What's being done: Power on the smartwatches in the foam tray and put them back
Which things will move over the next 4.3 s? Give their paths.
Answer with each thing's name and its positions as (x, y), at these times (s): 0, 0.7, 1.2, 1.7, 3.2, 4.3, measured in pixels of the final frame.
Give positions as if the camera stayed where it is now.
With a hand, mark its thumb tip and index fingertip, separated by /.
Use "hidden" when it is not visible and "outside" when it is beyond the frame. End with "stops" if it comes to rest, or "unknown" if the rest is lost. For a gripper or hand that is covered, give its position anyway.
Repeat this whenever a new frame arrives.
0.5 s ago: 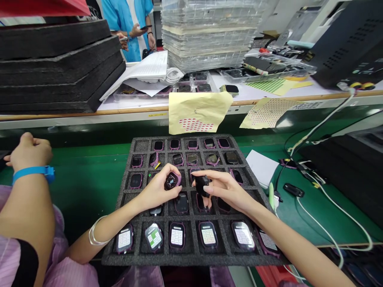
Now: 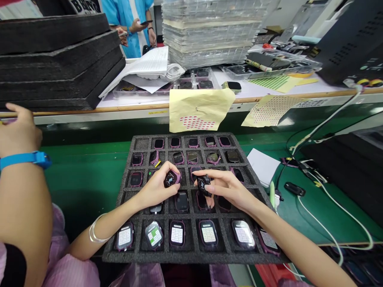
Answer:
purple smartwatch: (172, 179) (173, 176) (171, 170) (171, 172) (172, 177) (171, 178)
left hand: (177, 184)/(177, 175) (177, 182)/(177, 173) (178, 180)/(175, 167) (177, 178)/(175, 167) (178, 181)/(179, 172) (175, 183)/(176, 175)

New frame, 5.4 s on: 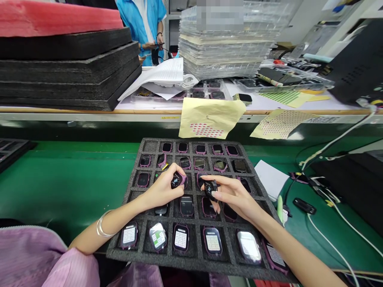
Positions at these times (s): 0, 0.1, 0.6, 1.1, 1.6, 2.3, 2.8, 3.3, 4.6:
purple smartwatch: (178, 181) (178, 179) (177, 177) (176, 178) (186, 181) (181, 180) (180, 181) (179, 181) (176, 178)
left hand: (181, 185)/(183, 177) (181, 184)/(184, 177) (182, 183)/(183, 175) (182, 183)/(183, 172) (188, 188)/(193, 172) (189, 187)/(189, 175) (186, 187)/(187, 178) (183, 186)/(185, 178) (181, 182)/(183, 175)
right hand: (212, 192)/(201, 176) (213, 192)/(201, 176) (213, 192)/(202, 175) (213, 191)/(201, 175) (210, 190)/(201, 168) (212, 188)/(201, 169) (210, 191)/(200, 173) (211, 191)/(201, 175) (212, 192)/(202, 176)

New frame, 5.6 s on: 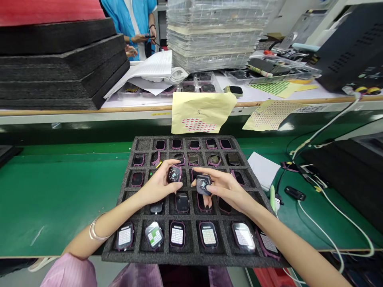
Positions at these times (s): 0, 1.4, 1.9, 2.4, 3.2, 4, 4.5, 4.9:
purple smartwatch: (174, 174) (172, 182) (172, 179) (170, 180) (167, 177) (169, 180) (170, 179) (172, 180)
left hand: (181, 183)/(181, 164) (177, 186)/(178, 179) (177, 185)/(178, 176) (175, 186)/(176, 178) (173, 181)/(173, 175) (174, 184)/(175, 177) (174, 184)/(175, 176) (180, 184)/(180, 170)
right hand: (207, 186)/(194, 169) (201, 186)/(192, 172) (202, 187)/(194, 173) (199, 184)/(192, 171) (200, 188)/(193, 174) (200, 189)/(191, 175) (199, 193)/(191, 178) (198, 183)/(189, 172)

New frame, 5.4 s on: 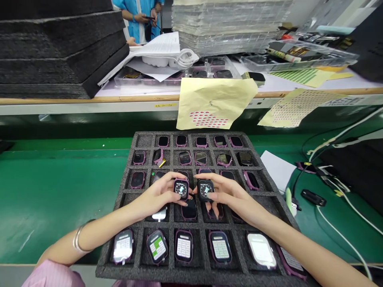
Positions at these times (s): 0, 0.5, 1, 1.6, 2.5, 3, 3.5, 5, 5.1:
purple smartwatch: (181, 189) (179, 189) (179, 191) (178, 191) hidden hidden hidden (130, 208) (130, 208)
black smartwatch: (205, 190) (205, 192) (207, 195) (207, 195) (278, 220) hidden hidden hidden hidden
black smartwatch: (159, 214) (159, 214) (159, 214) (159, 214) (159, 214) (162, 213) (164, 213) (173, 185) (172, 187)
purple smartwatch: (238, 215) (238, 215) (238, 215) (238, 215) (238, 215) (244, 224) (287, 244) (211, 190) (211, 191)
left hand: (181, 196)/(186, 179) (181, 196)/(184, 181) (184, 191)/(185, 181) (184, 187)/(183, 182) unknown
right hand: (206, 193)/(195, 176) (206, 195)/(195, 178) (207, 185)/(195, 180) (207, 184)/(196, 181) (280, 235)/(267, 203) (237, 229)/(239, 216) (280, 240)/(278, 242) (215, 186)/(195, 171) (215, 188)/(195, 172)

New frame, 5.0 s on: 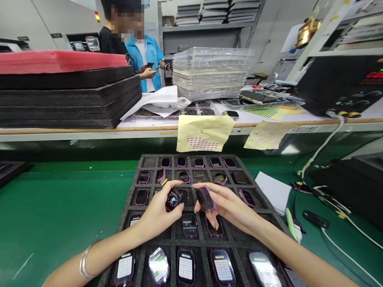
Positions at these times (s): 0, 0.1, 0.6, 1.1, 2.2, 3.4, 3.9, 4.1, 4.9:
black smartwatch: (174, 199) (173, 201) (175, 199) (175, 200) (173, 201) (176, 202) (172, 211) (172, 206) (173, 210)
purple smartwatch: (205, 199) (205, 200) (206, 202) (206, 203) (205, 203) (200, 203) (199, 205) stops
left hand: (181, 204)/(184, 183) (181, 206)/(184, 189) (182, 205)/(186, 185) (181, 207)/(186, 188) (180, 206)/(184, 189) (179, 210)/(182, 192) (182, 215)/(184, 200) (180, 211)/(182, 193) (181, 214)/(185, 198)
right hand: (207, 193)/(192, 184) (208, 195)/(192, 185) (207, 200)/(194, 186) (205, 202)/(192, 186) (205, 204)/(193, 189) (201, 211)/(190, 190) (200, 205)/(188, 192) (201, 204)/(188, 189) (200, 208)/(187, 194)

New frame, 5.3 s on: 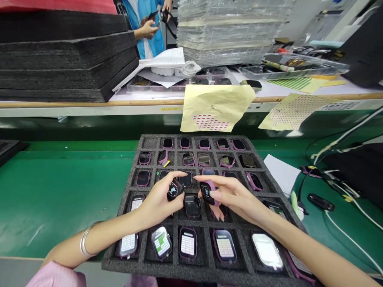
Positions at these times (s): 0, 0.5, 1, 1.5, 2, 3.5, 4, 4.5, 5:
black smartwatch: (175, 190) (175, 188) (174, 187) (172, 186) (181, 188) (180, 191) (164, 195) (169, 198) (172, 193)
purple smartwatch: (209, 192) (210, 191) (210, 191) (211, 192) (206, 190) (214, 194) (244, 207) hidden hidden
purple smartwatch: (219, 210) (219, 210) (219, 210) (219, 210) (219, 210) (219, 210) (219, 210) (211, 212) (205, 197)
left hand: (185, 193)/(188, 176) (183, 192)/(187, 177) (183, 192)/(186, 177) (180, 189)/(185, 175) (185, 197)/(188, 176) (188, 186)/(186, 181) (170, 206)/(172, 183) (177, 207)/(178, 184) (180, 198)/(180, 185)
right hand: (210, 190)/(194, 174) (211, 190)/(195, 173) (211, 191)/(196, 173) (212, 191)/(196, 175) (208, 193)/(197, 176) (213, 199)/(203, 176) (242, 213)/(230, 192) (212, 213)/(208, 211) (207, 196)/(193, 179)

